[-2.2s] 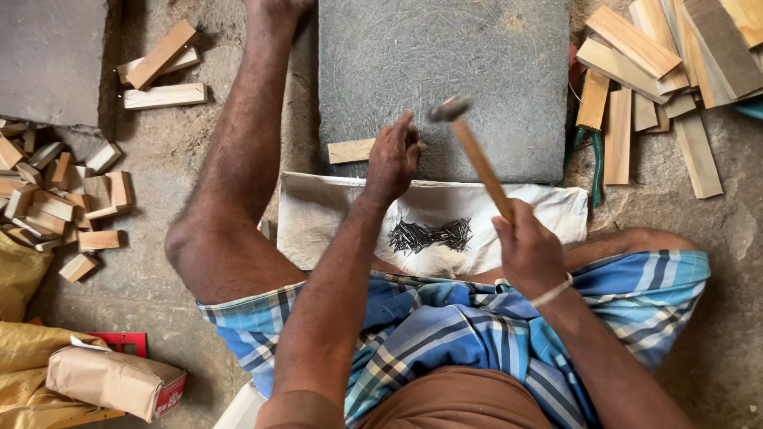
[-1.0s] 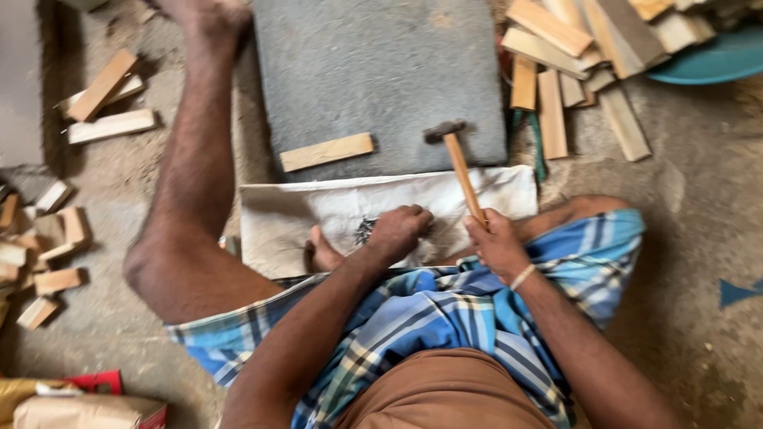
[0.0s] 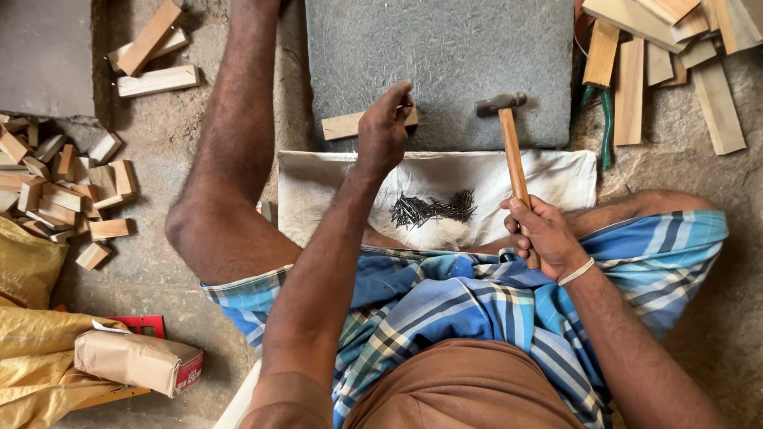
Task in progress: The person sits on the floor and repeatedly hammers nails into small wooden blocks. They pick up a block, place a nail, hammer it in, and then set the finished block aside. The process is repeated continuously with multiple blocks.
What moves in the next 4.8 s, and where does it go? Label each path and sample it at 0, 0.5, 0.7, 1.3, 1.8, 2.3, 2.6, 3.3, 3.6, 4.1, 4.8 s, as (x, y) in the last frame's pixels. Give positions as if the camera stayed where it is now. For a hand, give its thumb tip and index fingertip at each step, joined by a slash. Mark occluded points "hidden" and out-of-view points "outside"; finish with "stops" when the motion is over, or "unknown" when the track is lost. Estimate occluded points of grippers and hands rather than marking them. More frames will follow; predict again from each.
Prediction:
ball-peen hammer with wooden handle: (514, 161) (491, 126) (470, 130) (458, 139) (474, 130) (501, 172) (501, 172) (501, 172) (501, 172) (501, 172) (485, 179)
pale cream wooden block: (365, 122) (365, 119) (365, 121) (365, 121) (361, 123) (234, 65) (149, 27) stops
golden-orange wooden block: (601, 52) (601, 52) (601, 52) (601, 52) (601, 52) (601, 52) (601, 52) (595, 29) (586, 42) (348, 137) (355, 139)
pinkish-orange wooden block: (670, 7) (670, 7) (670, 7) (670, 7) (670, 7) (670, 7) outside (438, 64) stops
cream and tan wooden block: outside outside outside outside outside outside outside (489, 42) stops
beige wooden block: (633, 21) (633, 21) (633, 21) (633, 21) (633, 21) (633, 21) outside (452, 37) stops
left hand: (402, 108)/(407, 86) (404, 103)/(405, 86) (408, 104)/(407, 89) (382, 106)/(375, 78) (394, 124)/(399, 94) (301, 82)/(276, 43) (421, 170)/(416, 120) (416, 180)/(417, 144) (414, 190)/(424, 168) (409, 217)/(413, 213) (381, 129)/(384, 116)
right hand: (514, 203)/(502, 208) (499, 186)/(510, 184) (487, 180)/(500, 179) (480, 187)/(498, 181) (488, 180)/(499, 183) (629, 19)/outside (620, 18)/outside (586, 55)/(622, 39) (624, 47)/(606, 51) (381, 131)/(383, 115) (478, 216)/(471, 214)

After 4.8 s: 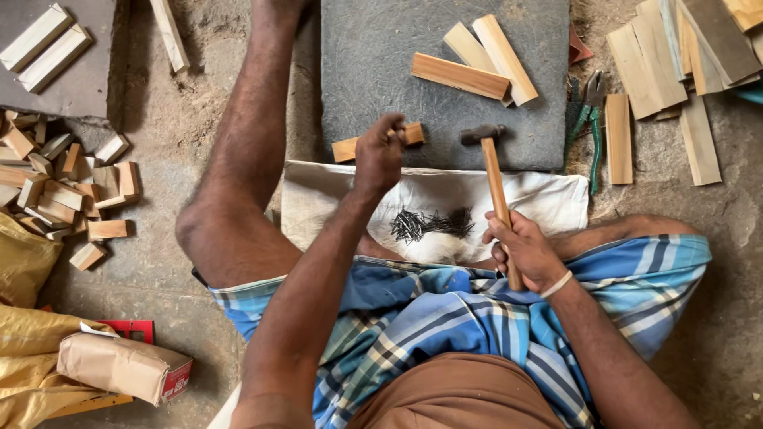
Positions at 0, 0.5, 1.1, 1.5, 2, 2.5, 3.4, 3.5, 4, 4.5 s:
ball-peen hammer with wooden handle: (497, 191) (497, 175) (502, 144) (471, 151) (507, 177) (475, 184) (485, 175) (486, 176) (503, 188) (489, 173)
golden-orange wooden block: (374, 142) (381, 138) (375, 140) (374, 146) (399, 129) (376, 144) stops
left hand: (401, 133)/(405, 120) (416, 121)/(419, 102) (418, 131)/(411, 101) (419, 139)/(408, 103) (366, 133)/(349, 124) (458, 236)/(459, 229) (448, 240)/(456, 238) (443, 230)/(451, 224) (431, 217)/(442, 205) (436, 203)/(442, 194)
right hand: (495, 223)/(487, 221) (498, 208)/(498, 216) (509, 194)/(521, 188) (491, 197)/(509, 193) (508, 216)/(509, 229) (484, 223)/(486, 235) (475, 247)/(473, 205) (469, 231)/(477, 220) (481, 222)/(493, 231) (491, 215)/(475, 218)

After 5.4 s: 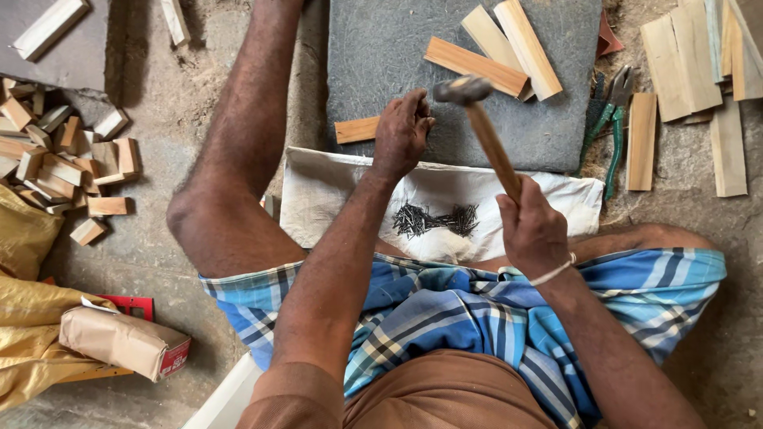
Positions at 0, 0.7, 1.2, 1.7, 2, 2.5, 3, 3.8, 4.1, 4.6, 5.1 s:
ball-peen hammer with wooden handle: (492, 148) (464, 154) (479, 225) (479, 225) (479, 225) (486, 205) (502, 200) (501, 207) (481, 187) (465, 157) (490, 164)
golden-orange wooden block: (378, 127) (375, 130) (136, 16) (150, 27) stops
pinkish-orange wooden block: (476, 67) (476, 67) (462, 71) (393, 119) (377, 128) (377, 128) (377, 128) (377, 128) (372, 128) stops
left hand: (431, 120)/(425, 94) (425, 133)/(412, 88) (338, 106)/(336, 71) (421, 220)/(422, 217) (417, 215)/(423, 206) (406, 124)/(405, 117) (441, 96)/(434, 75) (401, 126)/(400, 102) (419, 130)/(418, 108) (420, 130)/(416, 105) (413, 129)/(407, 97)
right hand: (498, 197)/(514, 186) (485, 207)/(501, 209) (489, 107)/(502, 74) (420, 135)/(416, 118) (433, 162)/(435, 135) (493, 244)/(483, 235) (496, 242)/(491, 242) (497, 243)/(485, 243) (486, 229)/(488, 237) (481, 205)/(498, 193) (490, 210)/(503, 206)

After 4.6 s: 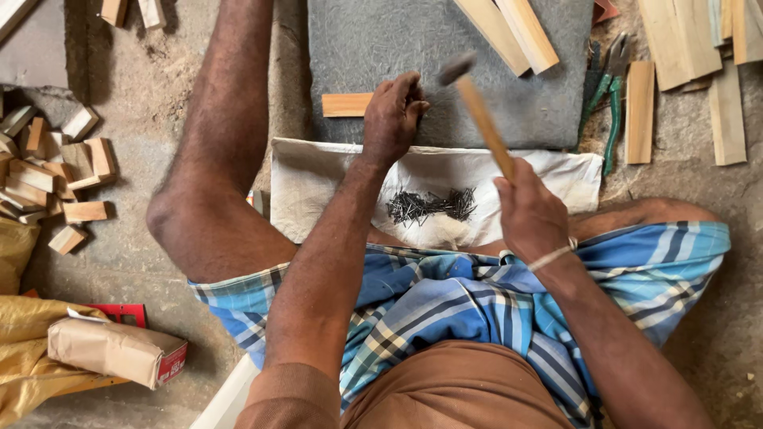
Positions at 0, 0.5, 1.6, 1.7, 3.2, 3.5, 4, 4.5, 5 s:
ball-peen hammer with wooden handle: (484, 124) (509, 130) (501, 158) (514, 166) (509, 170) (507, 159) (511, 153) (502, 157) (497, 159)
pinkish-orange wooden block: (370, 105) (366, 103) (375, 106) (396, 67) (374, 120) (371, 117) (370, 115) (353, 103) (126, 54)
cream and tan wooden block: (527, 31) (527, 31) (527, 31) (527, 31) (527, 31) (527, 31) (527, 31) (527, 31) (519, 6)
left hand: (423, 103)/(417, 75) (415, 102)/(408, 66) (420, 90)/(420, 67) (409, 77)/(394, 54) (417, 102)/(424, 87) (414, 104)/(420, 89) (417, 114)/(412, 79) (390, 101)/(410, 75) (413, 174)/(422, 167)
right hand: (497, 179)/(513, 165) (507, 184)/(519, 179) (504, 202)/(512, 207) (508, 203)/(513, 213) (498, 203)/(500, 218) (497, 198)/(504, 209) (511, 204)/(524, 194) (505, 201)/(518, 205) (534, 48)/(532, 39)

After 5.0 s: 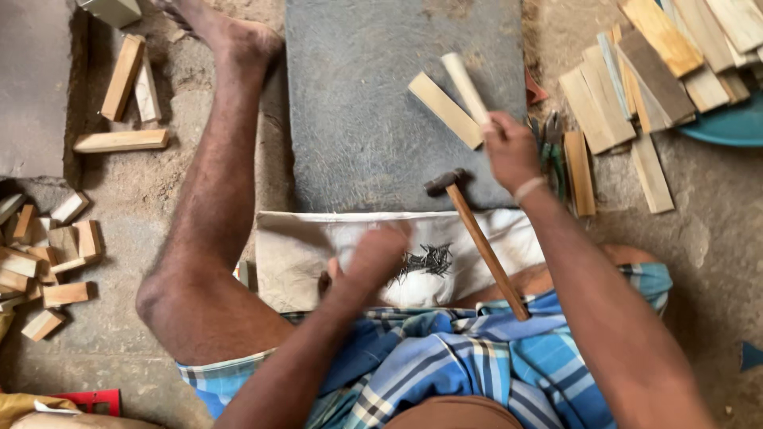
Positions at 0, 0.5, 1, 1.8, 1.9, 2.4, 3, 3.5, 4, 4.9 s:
ball-peen hammer with wooden handle: (479, 240) (479, 240) (462, 245) (503, 220) (505, 236) (481, 227) (463, 239) (469, 234) (459, 216) (466, 217)
cream and tan wooden block: (469, 93) (348, 191) (349, 195) (349, 192) (350, 193) (365, 174) (357, 197) (357, 197) (352, 193) (344, 192)
left hand: (391, 239)/(399, 231) (415, 265)/(421, 257) (383, 181)/(383, 164) (382, 180)/(375, 149) (375, 182)/(364, 146) (353, 158)/(336, 147) (436, 277)/(440, 269) (398, 205)/(403, 194) (396, 182)/(391, 164) (383, 188)/(395, 172)
right hand: (484, 129)/(482, 121) (390, 198)/(379, 181) (478, 282)/(467, 278) (495, 264)/(500, 247) (484, 264)/(492, 247) (485, 263)/(487, 271) (469, 273)/(473, 283) (476, 269)/(465, 272) (471, 264)/(482, 261) (476, 262)/(484, 259)

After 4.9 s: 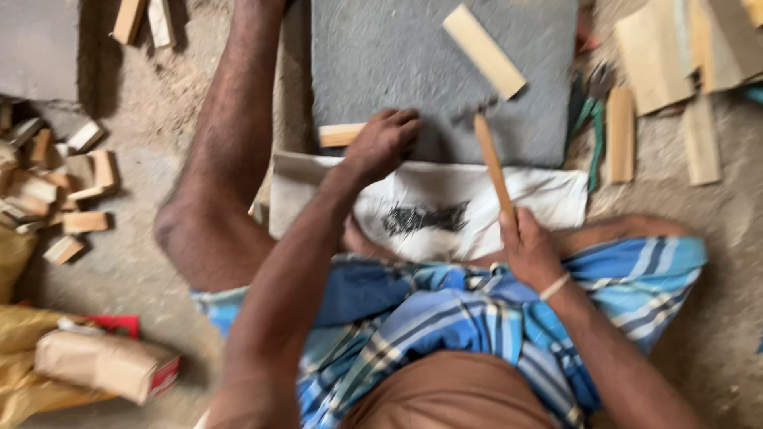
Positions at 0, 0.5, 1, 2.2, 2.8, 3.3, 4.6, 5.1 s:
ball-peen hammer with wooden handle: (494, 164) (498, 200) (498, 200) (485, 162) (474, 177) (509, 178) (499, 175) (492, 162)
cream and tan wooden block: (364, 133) outside outside outside outside outside outside hidden
beige wooden block: (484, 51) (482, 51) (381, 119) (372, 129) (373, 132) (396, 123) (378, 138) (373, 137)
left hand: (406, 130)/(420, 113) (399, 196)/(411, 173) (416, 212)/(421, 210) (425, 133)/(422, 107) (413, 139)/(395, 85) (374, 109)/(351, 100) (408, 137)/(416, 119) (416, 123)/(417, 113)
right hand: (497, 214)/(506, 213) (503, 93)/(512, 68) (426, 132)/(419, 118) (494, 219)/(507, 209) (488, 219)/(503, 213) (508, 223)/(506, 234) (501, 218)/(488, 223) (496, 214)/(500, 221)

